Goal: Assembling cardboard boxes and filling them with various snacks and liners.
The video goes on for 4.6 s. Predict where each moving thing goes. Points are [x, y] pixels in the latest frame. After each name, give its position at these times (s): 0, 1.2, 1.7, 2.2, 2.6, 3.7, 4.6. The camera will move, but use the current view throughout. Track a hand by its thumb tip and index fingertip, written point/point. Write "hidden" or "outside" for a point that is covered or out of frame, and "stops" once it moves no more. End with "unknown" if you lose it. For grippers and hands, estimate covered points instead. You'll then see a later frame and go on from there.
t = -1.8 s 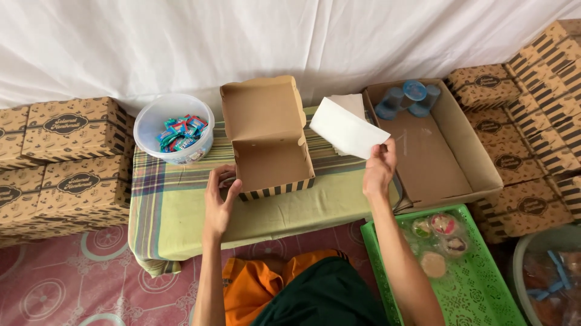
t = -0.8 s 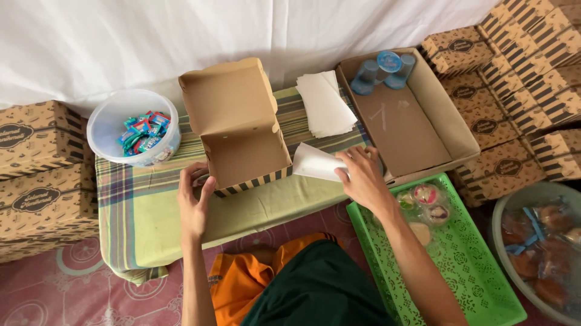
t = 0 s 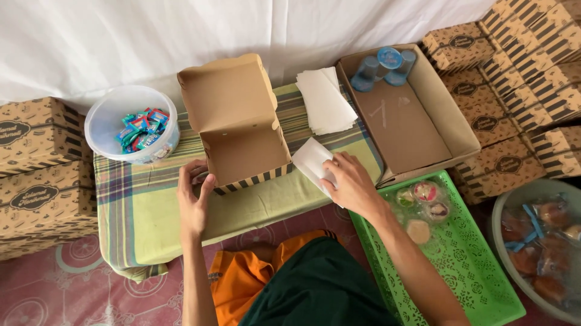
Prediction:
white paper liner sheet: [317, 166] [328, 167] [337, 164] [335, 161] [334, 161] [334, 162] [339, 164]
right hand: [325, 178]/[327, 173] [342, 158]/[344, 159] [365, 145]/[366, 143] [338, 176]/[346, 168] [337, 175]/[346, 168] [339, 169]/[342, 155] [315, 190]/[324, 182]

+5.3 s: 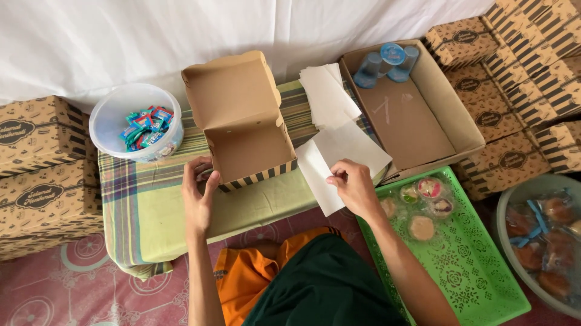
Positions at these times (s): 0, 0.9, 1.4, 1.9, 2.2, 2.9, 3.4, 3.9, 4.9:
white paper liner sheet: [338, 163] [346, 156] [340, 161] [346, 155] [344, 154] [336, 139] [330, 161] [336, 153] [257, 57]
right hand: [325, 181]/[329, 175] [364, 154]/[372, 138] [357, 157]/[364, 134] [370, 154]/[372, 141] [361, 159]/[364, 143] [356, 157]/[345, 150] [347, 156]/[355, 139] [356, 146]/[360, 138] [284, 41]/[282, 34]

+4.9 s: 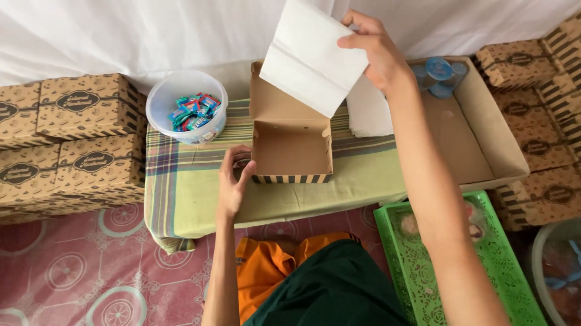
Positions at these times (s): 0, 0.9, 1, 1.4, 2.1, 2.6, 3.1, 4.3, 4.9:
white paper liner sheet: [314, 56] [287, 125] [287, 127] [284, 142] [284, 144] [287, 145] [294, 147] stops
clear water cup with blue lid: hidden hidden hidden hidden hidden hidden hidden [413, 79] [413, 101]
left hand: [255, 164]/[251, 150] [255, 159]/[252, 149] [255, 159]/[251, 149] [256, 158]/[252, 148] [256, 158]/[252, 147] [264, 168]/[251, 147] stops
right hand: [345, 44]/[344, 36] [304, 151]/[304, 153] [303, 153]/[305, 156] [303, 165]/[305, 165] [280, 168]/[276, 153] [273, 159]/[277, 152] [353, 131]/[358, 124] [418, 89]/[429, 62] [410, 96]/[417, 86]

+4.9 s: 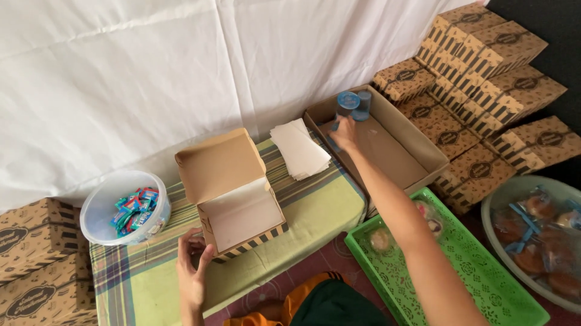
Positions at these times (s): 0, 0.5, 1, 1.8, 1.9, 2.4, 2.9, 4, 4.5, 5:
clear water cup with blue lid: [337, 136] [332, 137] [283, 199] [249, 213] [243, 217] [229, 233] [221, 240] stops
left hand: [214, 249]/[202, 231] [211, 251]/[200, 233] [209, 253]/[199, 239] [208, 255]/[197, 239] [209, 255]/[197, 239] [209, 257]/[193, 239] [205, 258]/[198, 230] [210, 250]/[199, 226] stops
right hand: [332, 134]/[334, 124] [340, 155]/[346, 141] [272, 204]/[266, 206] [243, 212]/[233, 188] [225, 227]/[225, 197] [208, 243]/[223, 209] [213, 243]/[212, 222] [349, 163]/[340, 145] [351, 151]/[353, 149] [371, 157]/[370, 155]

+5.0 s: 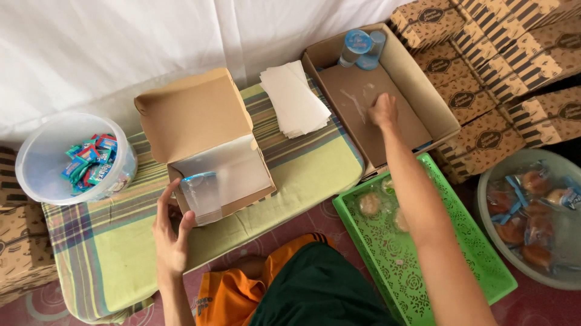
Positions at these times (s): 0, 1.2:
right hand: [376, 112]/[374, 110] [371, 144]/[357, 122]

